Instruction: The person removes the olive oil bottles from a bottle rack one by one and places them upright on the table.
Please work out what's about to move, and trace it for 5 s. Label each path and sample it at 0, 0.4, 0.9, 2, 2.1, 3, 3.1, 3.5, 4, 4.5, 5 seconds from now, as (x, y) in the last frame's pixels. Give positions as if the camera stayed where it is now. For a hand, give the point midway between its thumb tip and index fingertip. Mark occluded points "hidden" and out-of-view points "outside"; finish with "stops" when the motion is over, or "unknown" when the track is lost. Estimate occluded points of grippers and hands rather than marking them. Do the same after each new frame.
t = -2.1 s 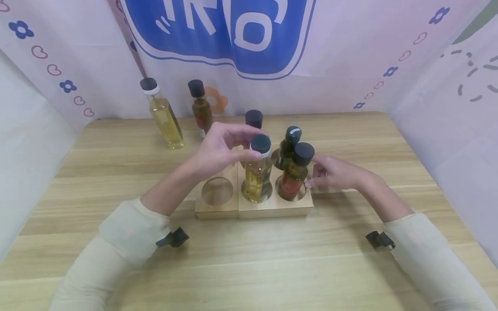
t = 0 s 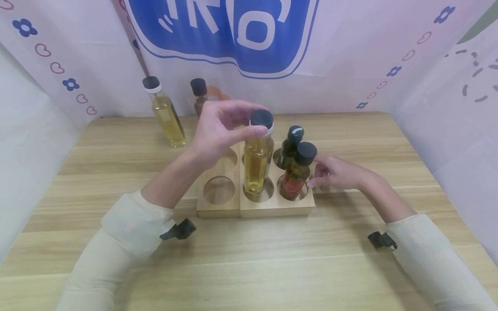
tall clear bottle of pale yellow oil: (258, 156) (255, 152) (252, 145) (228, 130) (226, 128) (217, 114) (217, 112) (220, 108) (221, 105) (223, 104) (226, 103)
left hand: (259, 121) (256, 115) (252, 107) (223, 87) (218, 85) (209, 70) (210, 69) (212, 67) (212, 64) (214, 63) (219, 64)

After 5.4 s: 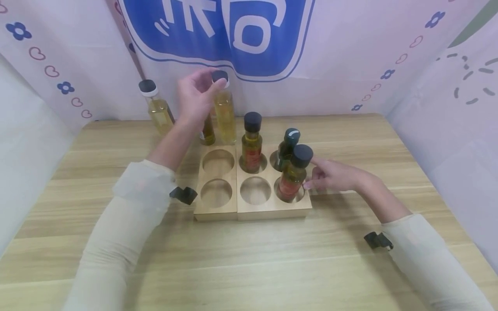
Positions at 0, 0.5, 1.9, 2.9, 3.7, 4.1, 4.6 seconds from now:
left hand: (218, 75) (220, 79) (225, 79) (215, 81) (226, 93) (237, 103) (247, 116)

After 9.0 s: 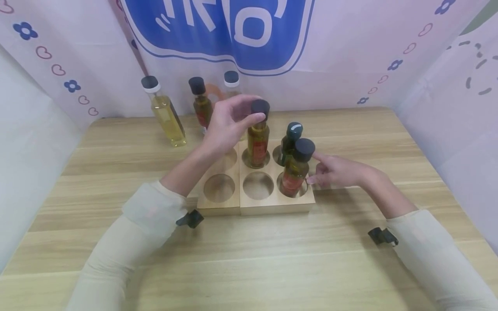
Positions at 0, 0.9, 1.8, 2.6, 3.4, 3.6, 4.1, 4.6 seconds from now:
olive oil bottle with red label and black cap: (258, 136) (258, 133) (258, 127) (259, 120) (261, 114) (262, 109) (264, 105) (264, 102)
left hand: (256, 108) (256, 104) (256, 96) (258, 85) (261, 75) (261, 72) (262, 69) (261, 65)

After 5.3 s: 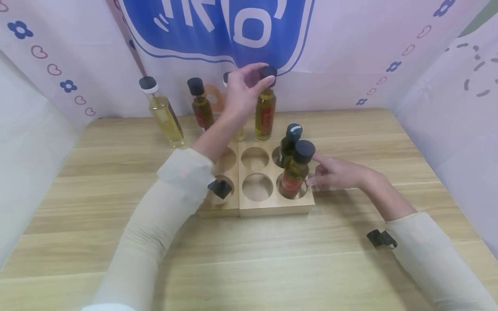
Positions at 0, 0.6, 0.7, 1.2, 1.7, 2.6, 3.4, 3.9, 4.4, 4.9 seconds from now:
left hand: (264, 71) (264, 75) (263, 76) (262, 78) (262, 80) (262, 80) (254, 93) (244, 116) (219, 138) (209, 151)

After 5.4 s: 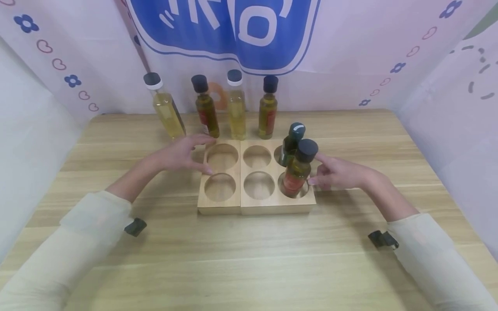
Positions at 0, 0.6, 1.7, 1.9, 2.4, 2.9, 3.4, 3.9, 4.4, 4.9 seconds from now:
right hand: (297, 168) (298, 168) (298, 168) (298, 170) (300, 169) (306, 136) (296, 130) (288, 131) stops

